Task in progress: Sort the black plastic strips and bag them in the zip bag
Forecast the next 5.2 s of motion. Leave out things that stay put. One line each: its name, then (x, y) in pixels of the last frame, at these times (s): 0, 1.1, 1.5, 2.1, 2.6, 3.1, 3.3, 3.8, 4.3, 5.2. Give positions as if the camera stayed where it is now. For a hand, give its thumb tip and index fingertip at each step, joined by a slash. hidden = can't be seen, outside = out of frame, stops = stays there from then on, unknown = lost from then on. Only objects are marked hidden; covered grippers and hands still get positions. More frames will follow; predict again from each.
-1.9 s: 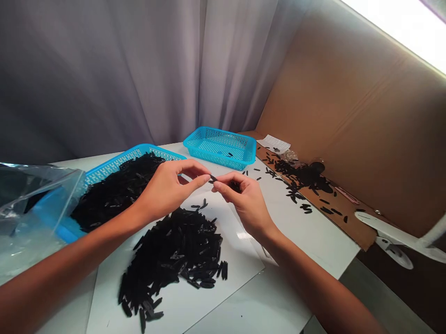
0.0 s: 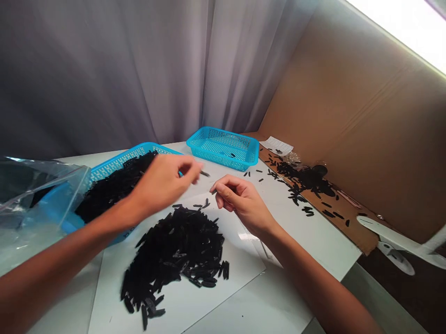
handful of black plastic strips: (233, 190) (234, 197) (233, 195) (226, 192) (219, 202) (227, 195) (230, 190) (234, 189) (215, 183) (216, 182)
left hand: (200, 161)/(190, 180) (214, 190)/(215, 187) (215, 184)/(212, 185) (179, 153)/(172, 153) (213, 198)/(221, 197) (212, 188)/(219, 186) (210, 184)/(215, 182) (217, 186)/(214, 174) (216, 191)/(216, 174) (215, 183)/(214, 166)
right hand: (216, 182)/(212, 193) (223, 179)/(230, 191) (225, 175)/(225, 189) (227, 172)/(213, 177) (228, 168)/(207, 186) (212, 187)/(210, 186) (213, 186)/(213, 183) (214, 184)/(216, 186) (217, 182)/(220, 183) (219, 182)/(221, 183)

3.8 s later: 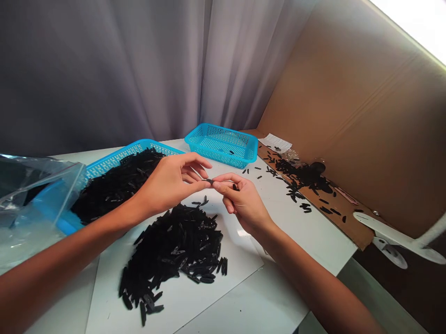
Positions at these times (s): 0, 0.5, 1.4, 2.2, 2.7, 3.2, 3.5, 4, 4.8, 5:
handful of black plastic strips: (233, 186) (213, 180) (214, 179) (211, 180) (212, 179) stops
left hand: (215, 183)/(212, 171) (214, 188)/(214, 171) (213, 180)/(212, 163) (214, 180)/(208, 160) (215, 172)/(211, 161) (215, 178)/(209, 162) (216, 179)/(209, 162) (216, 179)/(214, 174) (217, 179)/(217, 179) (216, 177)/(213, 180)
right hand: (212, 181)/(214, 183) (216, 179)/(219, 180) (217, 179)/(219, 180) (214, 181)/(214, 179) (214, 181)/(216, 179) (217, 179)/(218, 176) (216, 179)/(217, 178) (216, 180)/(216, 178) (215, 183)/(217, 181) (219, 175)/(215, 179)

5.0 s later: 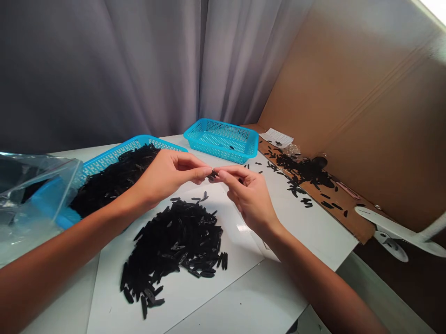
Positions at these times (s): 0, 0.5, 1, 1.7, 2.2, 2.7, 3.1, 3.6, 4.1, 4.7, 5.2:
handful of black plastic strips: (215, 173) (215, 177) (215, 176) (223, 179) (226, 181) (224, 183) (226, 184) (230, 190) (227, 195) (229, 200) (232, 205)
left hand: (215, 172)/(212, 175) (218, 173)/(213, 178) (216, 175)/(213, 178) (226, 180)/(220, 179) (226, 174)/(227, 183) (226, 177)/(227, 186) (229, 180)/(227, 193) (217, 205)/(223, 192) (204, 210)/(232, 213) (195, 211)/(234, 219) unknown
right hand: (218, 170)/(214, 174) (210, 178)/(209, 189) (211, 177)/(214, 194) (229, 169)/(224, 194) (233, 174)/(230, 198) (227, 175)/(225, 198) (232, 174)/(226, 199) (237, 172)/(221, 195) (229, 180)/(238, 203) (228, 184)/(237, 205) (234, 190)/(234, 210)

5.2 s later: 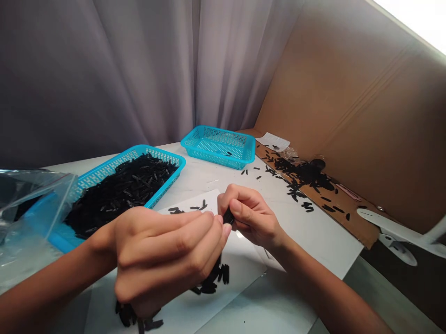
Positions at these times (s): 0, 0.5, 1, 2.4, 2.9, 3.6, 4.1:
handful of black plastic strips: (229, 217) (231, 200) (230, 195) hidden hidden hidden hidden
black plastic strip: hidden hidden hidden hidden (180, 160) (214, 192) (216, 195)
white-handled craft knife: hidden hidden hidden (257, 227) (251, 206) (304, 231) (286, 254)
right hand: (230, 202)/(232, 221) (240, 191)/(235, 208) (239, 187)/(227, 205) (245, 205)/(255, 207) (243, 193)/(235, 190) (241, 200)/(246, 180) (232, 212)/(232, 215)

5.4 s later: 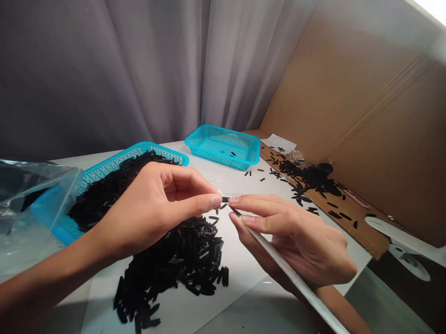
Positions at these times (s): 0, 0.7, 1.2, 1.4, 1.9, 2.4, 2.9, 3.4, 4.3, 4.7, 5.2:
black plastic strip: (225, 199) (221, 204) (219, 208) (217, 208) (219, 205) (225, 199) stops
white-handled craft knife: (289, 271) (293, 271) (276, 273) (277, 273) (278, 271) (261, 274) (284, 267) (285, 269) (266, 273) (267, 270) (271, 273)
left hand: (226, 201)/(219, 209) (229, 196)/(221, 207) (231, 197)/(225, 214) (229, 195)/(224, 214) (230, 191)/(232, 205) (228, 207)/(243, 190) (227, 200)/(224, 186) (223, 199)/(228, 183) (217, 201)/(227, 185) (217, 202)/(228, 187) (215, 205)/(227, 196)
right hand: (237, 217)/(238, 230) (234, 220)/(237, 232) (231, 224)/(233, 236) (230, 225)/(235, 239) (230, 214)/(235, 230) (234, 218)/(234, 236) (235, 208)/(241, 224) (235, 209)/(242, 230) (233, 214)/(234, 234) (238, 212)/(238, 233) (234, 211)/(239, 233)

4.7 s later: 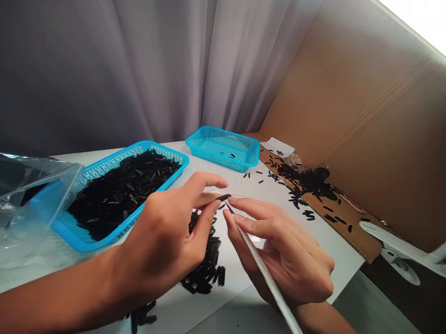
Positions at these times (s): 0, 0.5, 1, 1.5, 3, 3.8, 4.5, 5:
white-handled craft knife: (263, 267) (267, 270) (261, 271) (274, 268) (257, 273) (267, 271) (271, 271) (260, 275)
left hand: (216, 202)/(228, 187) (215, 204)/(227, 196) (217, 209)/(233, 201) (218, 203)/(230, 192) (221, 200)/(228, 187) (217, 202)/(229, 192) (216, 204)/(230, 191) (222, 212)/(235, 199)

